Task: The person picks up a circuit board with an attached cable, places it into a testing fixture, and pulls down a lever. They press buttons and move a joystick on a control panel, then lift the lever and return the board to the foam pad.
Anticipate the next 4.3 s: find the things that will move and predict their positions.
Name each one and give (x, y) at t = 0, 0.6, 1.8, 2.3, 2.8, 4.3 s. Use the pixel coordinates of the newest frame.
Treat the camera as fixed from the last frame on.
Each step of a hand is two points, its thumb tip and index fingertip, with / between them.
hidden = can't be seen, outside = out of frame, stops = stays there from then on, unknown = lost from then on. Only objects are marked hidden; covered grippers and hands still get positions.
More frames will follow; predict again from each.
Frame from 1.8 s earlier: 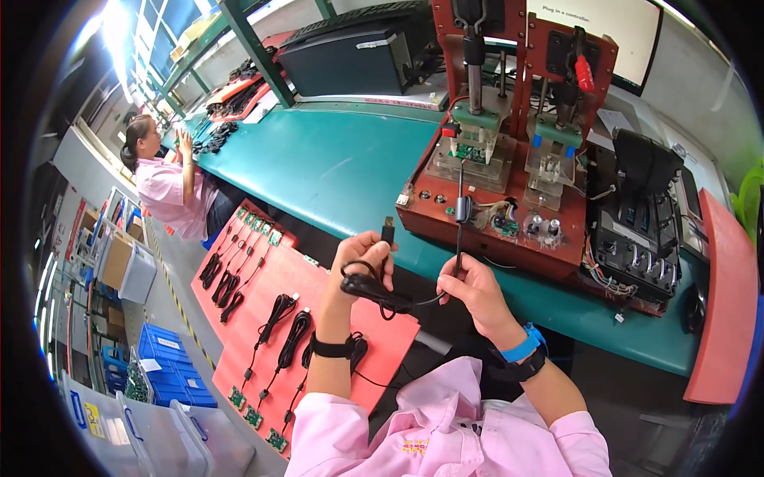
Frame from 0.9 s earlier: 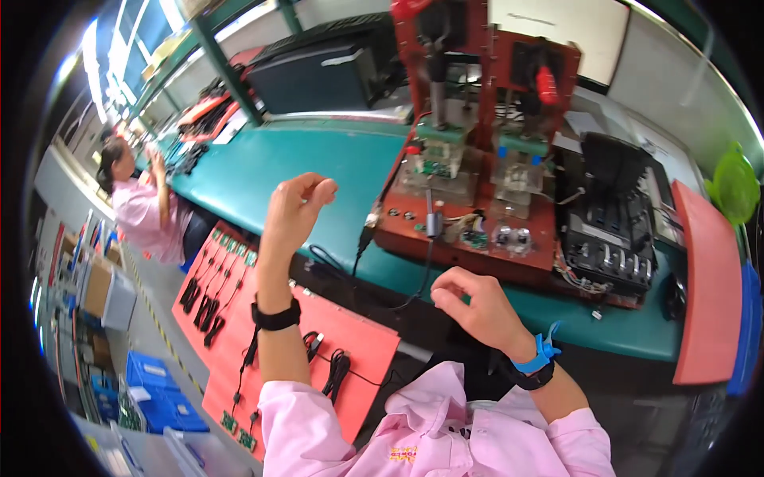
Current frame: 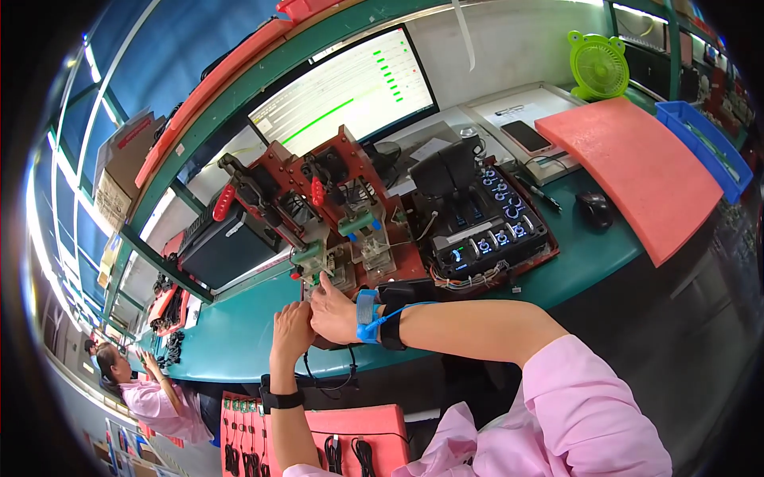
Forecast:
left hand: (313, 320)/(307, 315) (299, 315)/(295, 317) (312, 341)/(314, 323) (317, 333)/(322, 308) (334, 335)/(337, 314) (367, 310)/(359, 305)
right hand: (327, 325)/(330, 318) (307, 320)/(311, 318) (326, 338)/(322, 324) (358, 373)/(346, 348) (369, 348)/(355, 312) (425, 368)/(418, 348)

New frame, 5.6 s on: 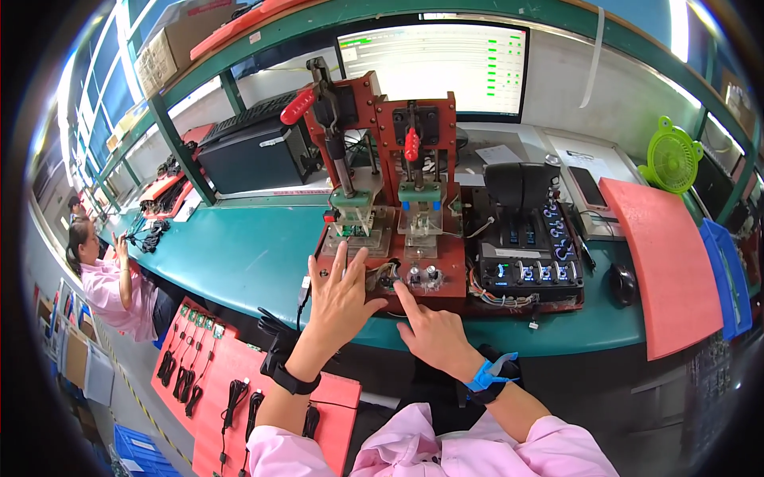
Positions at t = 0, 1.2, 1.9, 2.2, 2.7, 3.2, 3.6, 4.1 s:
left hand: (383, 302)/(360, 264) (432, 308)/(420, 257) (441, 323)/(437, 272) (444, 351)/(435, 343) (456, 328)/(439, 337) stops
right hand: (403, 325)/(403, 279) (463, 344)/(463, 343) (460, 348)/(461, 345) (526, 330)/(534, 328) (498, 280)/(505, 277) (503, 274)/(510, 267) (529, 293)/(534, 280) (549, 280)/(556, 271)

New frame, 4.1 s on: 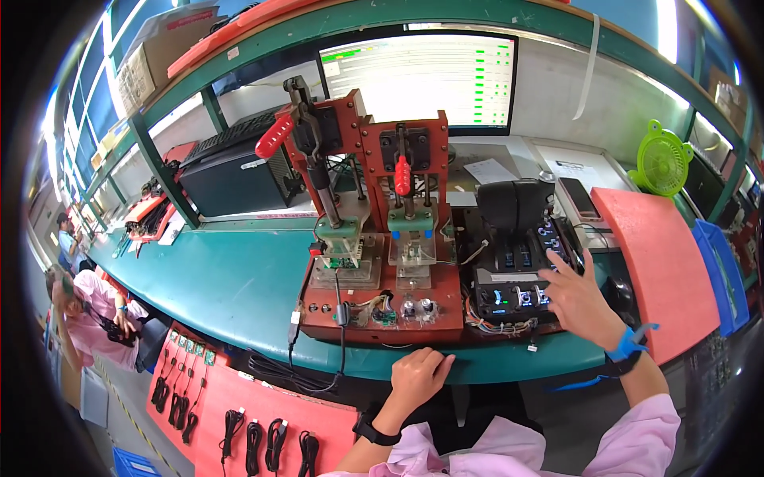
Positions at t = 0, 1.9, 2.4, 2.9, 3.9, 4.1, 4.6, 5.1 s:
right hand: (544, 301)/(551, 292) (566, 255)/(568, 253) (566, 264)/(558, 250) (554, 240)/(553, 236) (543, 226)/(542, 223) (552, 209)/(557, 205) (463, 181)/(474, 183) (449, 178)/(473, 183)

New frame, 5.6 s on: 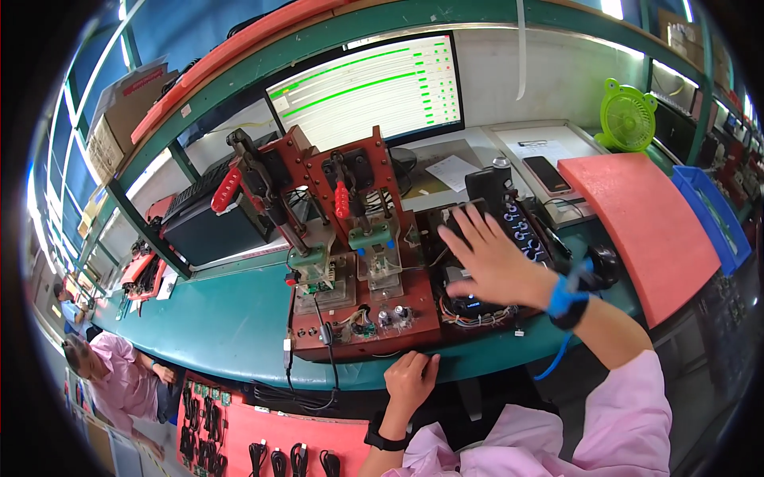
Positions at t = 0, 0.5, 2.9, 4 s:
black throttle joystick handle: (474, 203) (473, 201) (463, 191) (471, 196)
right hand: (448, 284)/(447, 227) (437, 171)/(452, 153) (416, 184)/(429, 187) (595, 262)/(601, 243)

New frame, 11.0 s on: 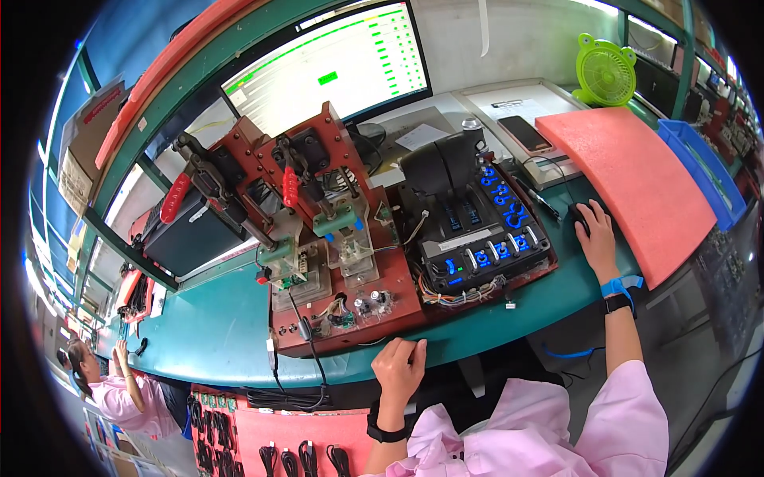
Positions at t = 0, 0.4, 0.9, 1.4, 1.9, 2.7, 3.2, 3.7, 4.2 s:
green circuit board with black USB cable: (290, 279) (290, 279) (290, 279) (295, 277) (289, 283) (295, 266) (290, 270) (243, 351) (220, 239)
toggle clamp lever with red handle: (174, 198) (174, 198) (174, 198) (174, 198) (174, 198) (188, 110) (188, 110) hidden hidden
right hand: (581, 224)/(582, 206) (581, 224)/(583, 207) (589, 231)/(590, 225) (343, 401)/(332, 379) (365, 379)/(356, 363) (379, 391)/(353, 360) (349, 395)/(323, 355) (412, 421)/(377, 408) (482, 439)/(430, 439)

